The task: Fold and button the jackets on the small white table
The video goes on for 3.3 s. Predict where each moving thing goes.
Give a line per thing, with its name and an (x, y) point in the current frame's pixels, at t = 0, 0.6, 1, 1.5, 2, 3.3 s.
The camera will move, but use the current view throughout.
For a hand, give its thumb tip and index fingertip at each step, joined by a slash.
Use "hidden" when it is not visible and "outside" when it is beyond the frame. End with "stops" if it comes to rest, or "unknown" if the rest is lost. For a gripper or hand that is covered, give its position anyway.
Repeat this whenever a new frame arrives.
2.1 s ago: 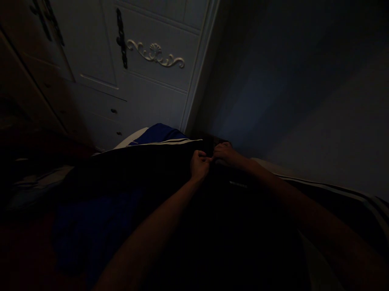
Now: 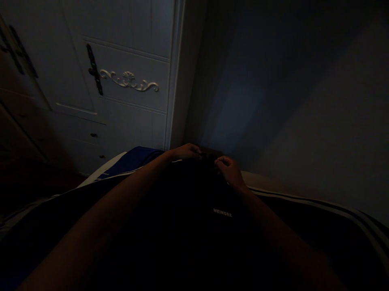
black jacket with white stripes: (196, 234) (195, 237) (196, 237) (196, 236) (197, 236) outside
left hand: (200, 160)/(201, 158) (206, 163)/(208, 163) (205, 164)/(209, 163) (205, 164)/(207, 157) (203, 165)/(208, 158) (222, 285)/(232, 265)
right hand: (215, 160)/(215, 163) (210, 165)/(208, 166) (212, 162)/(208, 156) (212, 161)/(212, 163) (213, 163)/(208, 164) unknown

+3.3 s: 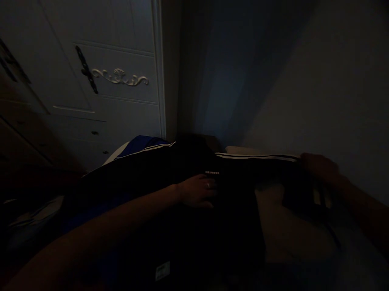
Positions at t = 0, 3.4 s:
black jacket with white stripes: (193, 212) (199, 217)

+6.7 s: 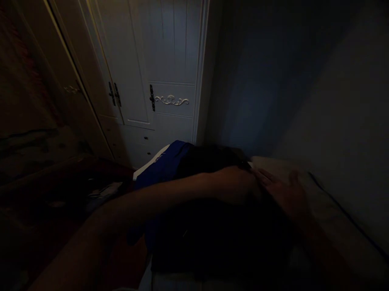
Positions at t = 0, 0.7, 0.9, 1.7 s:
left hand: (244, 196)/(256, 203) (220, 226)/(225, 205) (194, 189)/(196, 178) (177, 232)/(164, 223)
right hand: (279, 170)/(252, 171) (262, 249)/(255, 240) (270, 256)/(269, 251) (257, 266)/(263, 258)

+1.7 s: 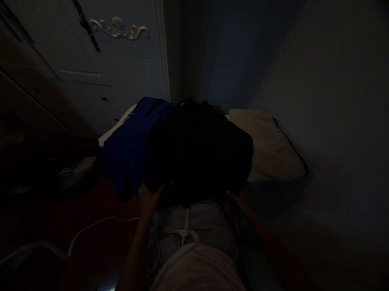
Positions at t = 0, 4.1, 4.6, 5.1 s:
black jacket with white stripes: (196, 158) (196, 141) (194, 136) (193, 137)
right hand: (226, 190)/(230, 185) (226, 109)/(228, 102) (250, 145)/(251, 144) (256, 139)/(253, 144)

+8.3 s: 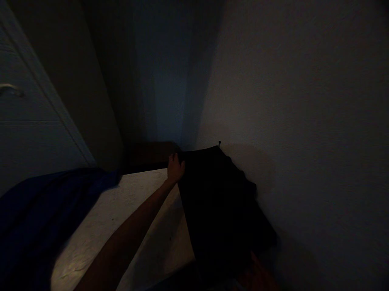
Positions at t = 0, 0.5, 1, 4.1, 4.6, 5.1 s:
blue jacket with white logos: (40, 222) (40, 222) (40, 222) (83, 274) (101, 258) (79, 289)
left hand: (186, 162)/(180, 156) (236, 249)/(230, 211) (233, 246)/(228, 216) outside (11, 193)/outside outside

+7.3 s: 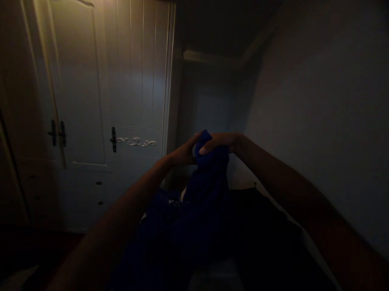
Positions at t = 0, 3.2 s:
blue jacket with white logos: (185, 222) (165, 245)
left hand: (203, 156)/(203, 138) (106, 232)/(96, 236)
right hand: (200, 153)/(201, 154) (243, 221)/(244, 219)

